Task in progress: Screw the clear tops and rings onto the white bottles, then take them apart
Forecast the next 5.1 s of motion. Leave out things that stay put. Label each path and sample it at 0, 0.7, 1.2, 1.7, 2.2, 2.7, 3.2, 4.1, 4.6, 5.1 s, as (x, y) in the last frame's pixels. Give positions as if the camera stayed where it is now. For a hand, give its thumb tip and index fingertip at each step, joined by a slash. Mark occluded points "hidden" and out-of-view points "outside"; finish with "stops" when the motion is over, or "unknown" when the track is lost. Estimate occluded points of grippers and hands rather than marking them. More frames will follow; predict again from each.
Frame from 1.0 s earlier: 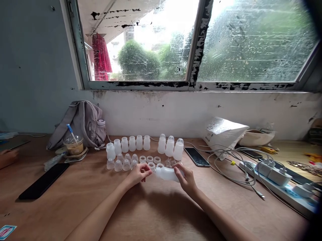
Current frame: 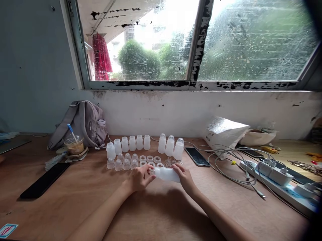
white bottle body: (168, 175) (168, 175) (167, 176) (163, 180) (166, 171) (163, 174) (156, 147) (153, 144) stops
white screw ring: (155, 172) (156, 173) (155, 174) (149, 167) (148, 176) (148, 181) (149, 180) (149, 176) (143, 180) (145, 181)
clear bottle nipple: (151, 171) (152, 172) (151, 173) (144, 164) (147, 171) (147, 177) (147, 176) (148, 174) (146, 179) (149, 181)
left hand: (154, 176)/(153, 171) (152, 175)/(149, 175) (151, 174)/(148, 177) (144, 161)/(142, 175) (149, 165)/(140, 173) (151, 171)/(144, 177) (152, 177)/(147, 175) (152, 181)/(149, 173) (141, 184)/(145, 174) (146, 186)/(147, 177)
right hand: (172, 165)/(171, 172) (171, 165)/(172, 172) (171, 166)/(171, 172) (164, 183)/(161, 179) (167, 172)/(163, 168) (164, 178)/(164, 163) (156, 145)/(157, 145) (155, 138)/(154, 139) (146, 181)/(145, 177) (154, 184)/(149, 180)

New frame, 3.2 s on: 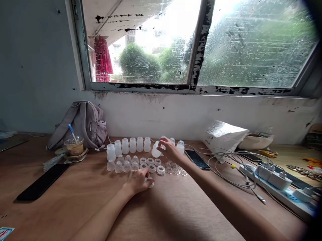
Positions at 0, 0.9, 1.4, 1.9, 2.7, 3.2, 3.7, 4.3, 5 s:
white screw ring: (150, 183) (150, 178) (144, 182) (146, 183) (144, 176) stops
clear bottle nipple: (149, 178) (150, 177) (147, 182) (150, 184) (173, 175) stops
white bottle body: (162, 148) (162, 148) (162, 148) (162, 148) (162, 148) (162, 148) (162, 148) (161, 150) (149, 188)
clear dome cap: (164, 138) (164, 138) (164, 138) (164, 138) (164, 138) (164, 138) (163, 138) (164, 152) (165, 181)
white screw ring: (163, 142) (163, 142) (163, 142) (163, 142) (163, 142) (163, 142) (163, 142) (162, 156) (160, 183)
left hand: (153, 180)/(148, 178) (153, 184)/(150, 175) (142, 187)/(146, 176) (147, 189)/(148, 180) (143, 179)/(144, 170) (142, 178)/(145, 174) (141, 178)/(145, 178) (142, 178)/(147, 175) (155, 195)/(155, 177)
right hand: (158, 148)/(158, 148) (156, 141)/(155, 141) (147, 184)/(146, 180) (154, 187)/(149, 183) (173, 176)/(171, 172) (172, 174)/(171, 171) (165, 144)/(167, 135) (160, 148)/(162, 145) (162, 173)/(164, 179)

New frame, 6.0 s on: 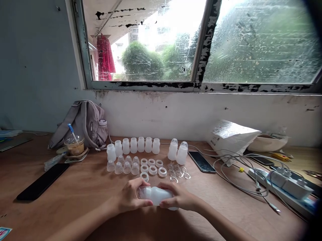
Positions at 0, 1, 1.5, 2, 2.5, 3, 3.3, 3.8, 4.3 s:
white bottle body: (164, 198) (178, 180) (175, 183) (165, 193) (160, 189) (163, 179) (161, 183) (164, 178) (161, 178)
clear dome cap: (143, 193) (108, 175) stops
white screw ring: (149, 194) (165, 171) (162, 173) (151, 185) (149, 186) (152, 175) (149, 179) (146, 188) (146, 194)
clear bottle nipple: (144, 193) (161, 169) (158, 170) (154, 171) (151, 173) (148, 174) (145, 179) (145, 184) (145, 190)
left hand: (152, 204)/(149, 187) (114, 177)/(110, 170) (115, 174)/(116, 163) (149, 185)/(152, 180) (150, 193)/(151, 182) (145, 176)/(146, 174) (143, 176)/(141, 182) (145, 180)/(138, 186) (149, 186)/(141, 187)
right hand: (161, 206)/(157, 194) (173, 178)/(171, 175) (171, 179)/(170, 180) (160, 186)/(157, 190) (160, 197)/(155, 179) (163, 186)/(160, 170) (162, 190)/(158, 173) (164, 178)/(163, 174) (161, 182)/(163, 166)

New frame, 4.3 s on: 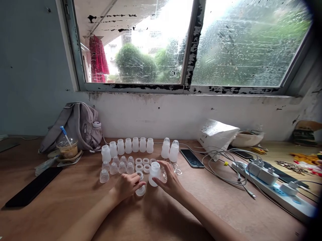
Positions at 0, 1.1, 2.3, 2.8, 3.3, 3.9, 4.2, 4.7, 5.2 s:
white bottle body: (154, 174) (156, 148) stops
white screw ring: (140, 190) (139, 189) (148, 191) (149, 187) (150, 180) (149, 176) stops
clear bottle nipple: (139, 187) (139, 188) (151, 190) (165, 184) (176, 175) stops
white bottle body: (166, 151) (166, 151) (166, 151) (166, 151) (166, 151) (166, 151) (166, 151) (165, 151) (162, 163)
clear dome cap: (167, 141) (167, 141) (167, 141) (167, 141) (167, 141) (167, 141) (167, 141) (167, 140) (167, 149)
white ring with clear nipple: (167, 144) (167, 144) (167, 144) (167, 144) (167, 144) (167, 144) (167, 144) (166, 143) (166, 153)
left hand: (143, 182)/(136, 184) (144, 197)/(140, 184) (150, 198)/(152, 185) (149, 193)/(151, 178) (145, 184)/(150, 181) (144, 184)/(151, 178) (143, 185)/(151, 177) (143, 184)/(150, 177) (145, 181)/(151, 175)
right hand: (155, 177)/(156, 163) (157, 143)/(157, 144) (154, 192)/(153, 193) (166, 186)/(161, 181) (174, 177)/(176, 177) (173, 176)/(175, 175) (174, 169)/(175, 167) (167, 144)/(167, 137) (165, 154)/(167, 147)

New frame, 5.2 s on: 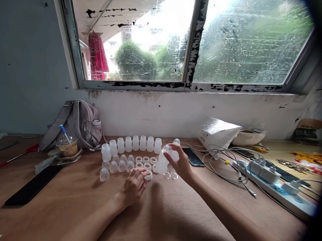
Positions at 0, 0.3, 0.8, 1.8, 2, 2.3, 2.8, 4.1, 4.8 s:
white bottle body: (163, 163) (160, 181) (157, 182) (158, 184) (159, 183) (158, 183) (159, 183) (165, 175) (164, 175)
clear dome cap: (168, 149) (161, 165) (143, 178) (143, 181) (143, 180) (143, 180) (143, 178) (124, 176) (118, 176)
white ring with clear nipple: (166, 153) (161, 169) (147, 178) (148, 181) (148, 181) (148, 180) (148, 180) (156, 170) (156, 171)
left hand: (145, 181)/(151, 174) (145, 181)/(151, 173) (148, 184)/(147, 170) (149, 191)/(151, 178) (149, 190)/(151, 177) (149, 188)/(148, 178) (149, 188)/(148, 175) (126, 179)/(128, 171) (122, 174)/(129, 162)
right hand: (166, 154)/(168, 147) (160, 172)/(163, 158) (154, 189)/(151, 171) (160, 189)/(151, 174) (161, 188)/(152, 173) (161, 187)/(152, 172) (161, 188)/(152, 173) (163, 181)/(160, 165) (161, 183)/(158, 169)

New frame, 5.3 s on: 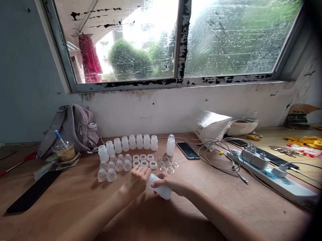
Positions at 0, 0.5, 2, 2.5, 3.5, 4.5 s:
white bottle body: (160, 188) (160, 189) (158, 166) (155, 175) (160, 146) (160, 146)
white ring with clear nipple: (149, 179) (149, 182) (137, 173) (139, 180) (142, 186) (144, 185)
left hand: (147, 177)/(150, 177) (145, 183)/(149, 180) (135, 166)/(133, 172) (139, 170)/(136, 175) (144, 176)/(141, 178) (145, 194)/(143, 182)
right hand: (153, 186)/(153, 186) (153, 196)/(153, 190) (155, 173)/(155, 163) (153, 180)/(154, 163) (158, 139)/(160, 141) (158, 139)/(160, 139)

